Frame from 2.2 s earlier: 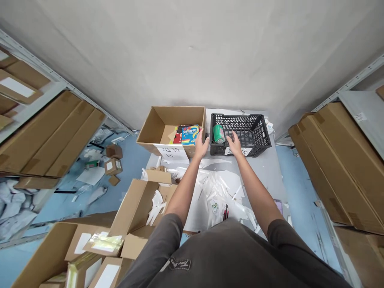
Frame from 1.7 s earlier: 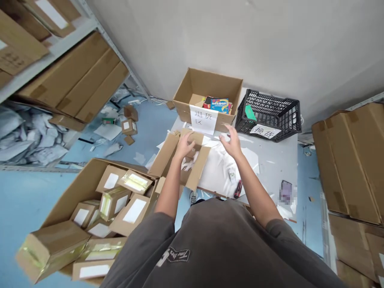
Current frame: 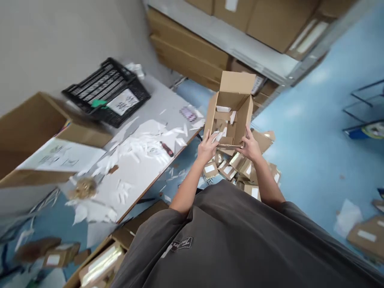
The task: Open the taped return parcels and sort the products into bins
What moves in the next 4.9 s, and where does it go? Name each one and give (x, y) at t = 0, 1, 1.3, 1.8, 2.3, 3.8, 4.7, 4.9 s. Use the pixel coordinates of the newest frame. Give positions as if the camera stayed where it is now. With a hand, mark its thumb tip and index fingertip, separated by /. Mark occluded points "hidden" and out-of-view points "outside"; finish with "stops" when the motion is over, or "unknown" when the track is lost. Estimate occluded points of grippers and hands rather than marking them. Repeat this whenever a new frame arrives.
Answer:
left hand: (215, 147)/(218, 146) (148, 213)/(137, 207) outside outside outside outside outside outside
right hand: (233, 149)/(238, 146) (162, 171)/(151, 162) (104, 270)/(78, 276) outside outside outside outside outside

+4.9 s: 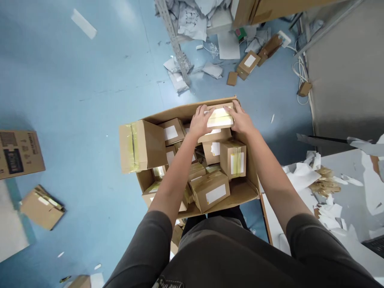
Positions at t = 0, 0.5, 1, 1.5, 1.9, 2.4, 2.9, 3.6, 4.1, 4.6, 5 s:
small taped parcel with white label: (210, 190) (210, 190) (210, 190) (210, 190) (210, 190) (215, 190) (216, 188) (232, 207) (293, 251) (308, 254) (302, 244)
small parcel with yellow tape: (233, 159) (231, 151) (230, 149) (221, 149) (223, 145) stops
left hand: (213, 134)/(212, 108) (217, 146)/(214, 129) (217, 157)/(220, 139) (212, 161)/(215, 142) (209, 178)/(211, 161) (207, 209)/(214, 185) (210, 208)/(212, 181) (213, 218)/(231, 198) (269, 240)/(308, 246) (296, 245)/(315, 246) (285, 237)/(303, 234)
right hand: (225, 129)/(223, 106) (226, 149)/(234, 129) (225, 164)/(234, 146) (229, 159)/(220, 141) (225, 178)/(217, 159) (225, 198)/(217, 176) (226, 195)/(217, 175) (241, 216)/(241, 197) (277, 256)/(306, 249) (286, 254)/(310, 255) (289, 243)/(307, 248)

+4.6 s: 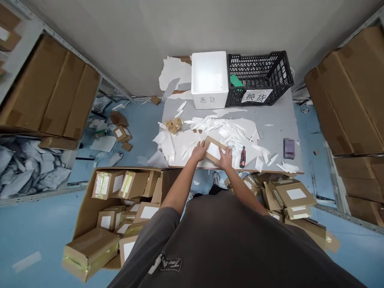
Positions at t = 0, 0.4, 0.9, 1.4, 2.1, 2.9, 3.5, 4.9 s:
small taped parcel with white label: (215, 151) (216, 150) (212, 145) stops
left hand: (203, 159)/(210, 145) (206, 162)/(208, 148) (209, 162)/(206, 147) (208, 162)/(215, 151) (209, 160)/(209, 148) (212, 154)/(208, 141) (210, 147)/(208, 137) (211, 156)/(205, 142)
right hand: (216, 166)/(220, 148) (212, 160)/(221, 147) (209, 159)/(219, 147) unknown

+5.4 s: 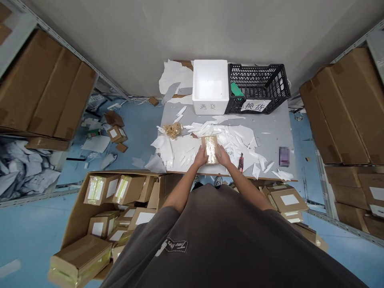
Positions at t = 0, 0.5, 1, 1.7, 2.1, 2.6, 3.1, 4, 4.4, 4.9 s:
small taped parcel with white label: (210, 150) (212, 148) (214, 150) (213, 151) (216, 149) (216, 150) (211, 157) stops
red and black utility knife: (241, 163) (243, 160) (241, 154) (211, 141) (223, 165) (233, 156) (230, 152) (239, 163) (233, 162) (235, 163)
left hand: (210, 156)/(205, 142) (207, 161)/(206, 137) (211, 161)/(207, 139) (214, 161)/(210, 140) (215, 161)/(210, 139) (219, 163)/(208, 145) (217, 166)/(219, 158) (219, 160)/(217, 147) (218, 156)/(216, 149) (221, 157)/(219, 150)
right hand: (217, 152)/(218, 144) (239, 162)/(241, 158) (238, 153)/(241, 150) (209, 148)/(213, 143) (220, 168)/(222, 164) (225, 156)/(231, 154) (223, 154)/(226, 151) (236, 160)/(233, 163) (228, 162)/(228, 159) (232, 162)/(233, 160)

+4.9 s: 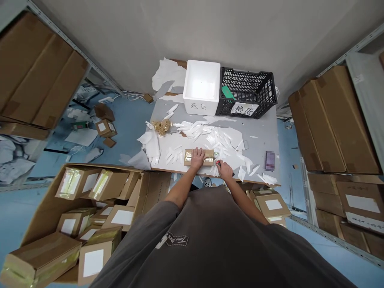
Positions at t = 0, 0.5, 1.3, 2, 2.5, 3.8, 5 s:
red and black utility knife: (218, 164) (241, 157) (230, 159) (209, 141) (214, 158) (210, 163) (219, 171)
left hand: (206, 157)/(206, 150) (206, 156)/(205, 151) (206, 157)/(206, 151) (196, 163)/(195, 155) (196, 161)/(199, 160) (198, 169)/(198, 156) (198, 162)/(198, 148)
right hand: (217, 163)/(219, 161) (240, 158)/(241, 157) (221, 161)/(224, 160) (203, 142)/(211, 140) (205, 159)/(212, 157) (210, 163)/(210, 166) (217, 164)/(215, 169)

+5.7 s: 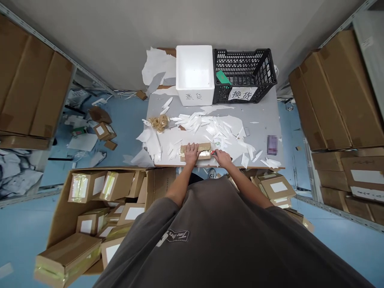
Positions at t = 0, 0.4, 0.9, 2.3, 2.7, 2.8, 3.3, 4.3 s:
small taped parcel with white label: (196, 152) (196, 152) (197, 153) (197, 150) (195, 148) (196, 148) (190, 145) (193, 146)
red and black utility knife: (214, 154) (226, 151) (237, 147) (210, 157) (212, 154) (211, 157) (200, 161) (191, 137)
left hand: (202, 154)/(198, 144) (202, 152)/(199, 144) (202, 149)/(199, 144) (194, 154)/(192, 149) (191, 154)/(190, 152) (194, 156)/(190, 151) (188, 152)/(189, 150) (193, 154)/(188, 136)
right hand: (213, 156)/(215, 154) (226, 154)/(228, 153) (233, 147)/(234, 147) (203, 151)/(203, 147) (206, 152)/(206, 149) (207, 153)/(208, 151) (198, 160)/(196, 153) (188, 138)/(191, 139)

